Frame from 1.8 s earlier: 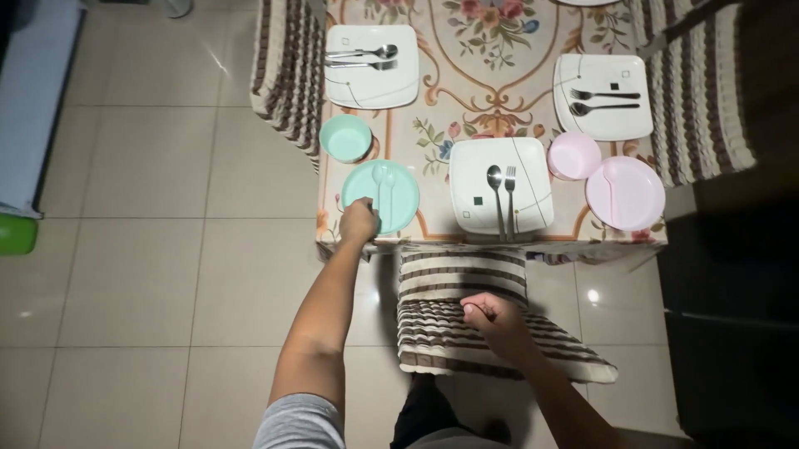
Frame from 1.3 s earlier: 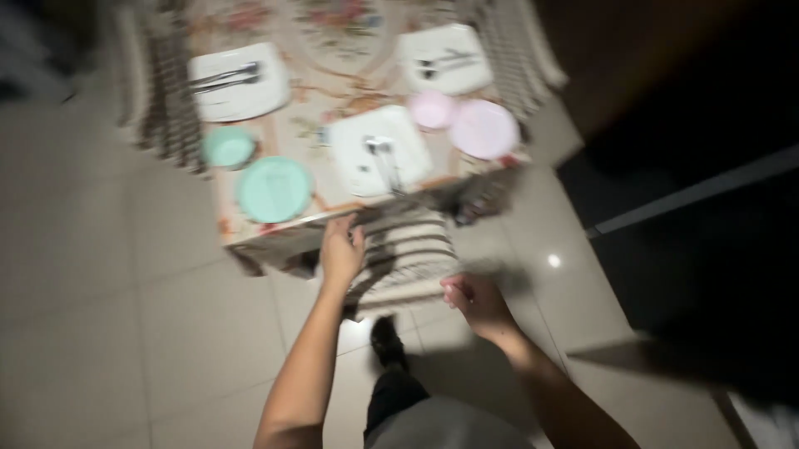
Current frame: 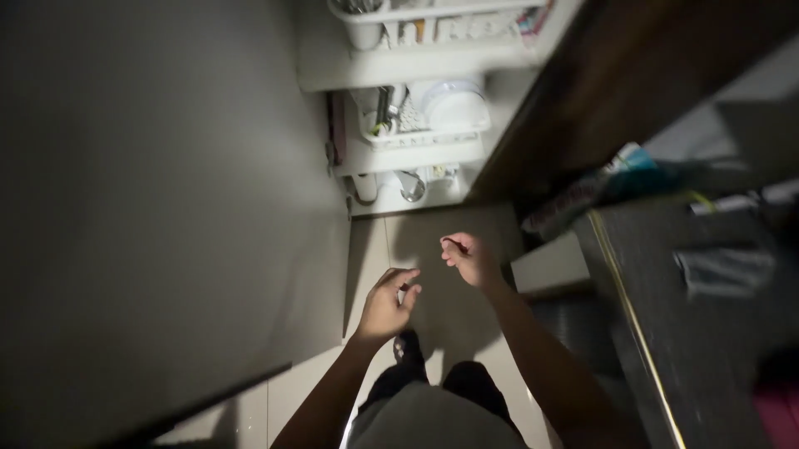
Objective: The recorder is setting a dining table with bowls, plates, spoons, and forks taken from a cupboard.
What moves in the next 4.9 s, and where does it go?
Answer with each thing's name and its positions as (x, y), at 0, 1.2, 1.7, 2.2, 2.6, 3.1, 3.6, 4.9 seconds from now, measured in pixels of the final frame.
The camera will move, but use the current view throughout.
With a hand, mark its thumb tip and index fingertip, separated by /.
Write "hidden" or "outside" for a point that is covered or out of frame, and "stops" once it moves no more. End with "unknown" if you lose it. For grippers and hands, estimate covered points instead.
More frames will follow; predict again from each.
mint green plastic knife: hidden hidden hidden (380, 211) outside outside outside outside
left hand: (418, 288)/(418, 270) (400, 230)/(394, 222) (404, 246)/(400, 241) (374, 247)/(346, 234) outside outside outside outside
right hand: (444, 242)/(442, 243) (382, 127)/(381, 121) (390, 114)/(387, 111) (389, 177)/(386, 173) (262, 439)/(256, 436) outside outside outside

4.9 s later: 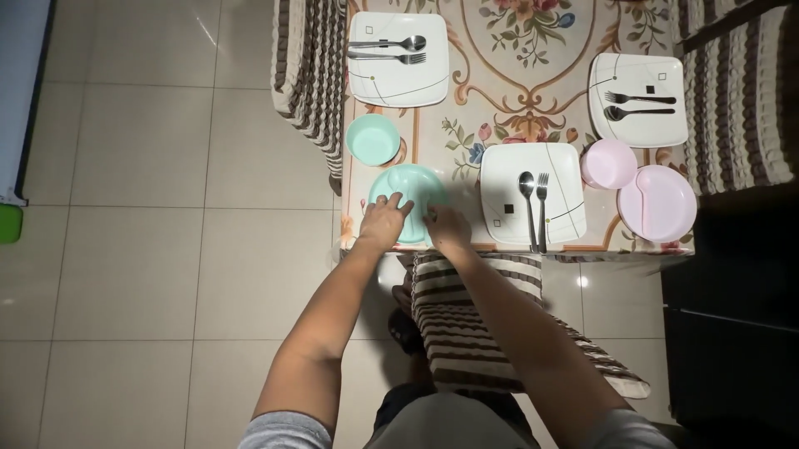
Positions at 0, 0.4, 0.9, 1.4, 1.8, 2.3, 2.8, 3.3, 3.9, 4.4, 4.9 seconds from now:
mint green plastic knife: (424, 212) (420, 205) hidden hidden hidden hidden hidden hidden hidden hidden (389, 209)
pink plastic knife: hidden hidden hidden hidden hidden hidden hidden outside outside outside (678, 400)
left hand: (396, 221)/(412, 201) (401, 223)/(416, 203) (488, 319)/(495, 292) outside outside outside outside outside outside outside outside
right hand: (423, 215)/(429, 206) (418, 209)/(426, 209) (521, 304)/(525, 289) outside outside outside outside outside outside outside (666, 441)/(657, 423)

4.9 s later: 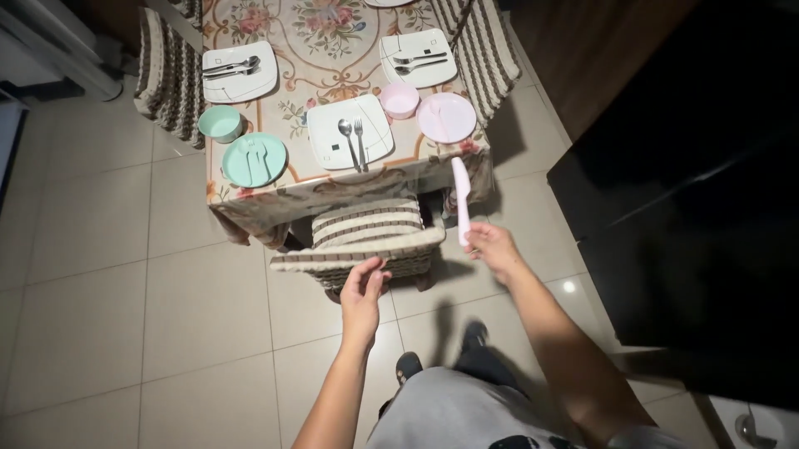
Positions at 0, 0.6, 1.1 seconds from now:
pink plastic knife: (462, 201) (449, 123) (446, 117)
left hand: (379, 273)/(379, 260) (403, 175)/(405, 172) (444, 149)/(444, 148)
right hand: (466, 235)/(462, 229) (453, 139)/(453, 141) (452, 133)/(454, 137)

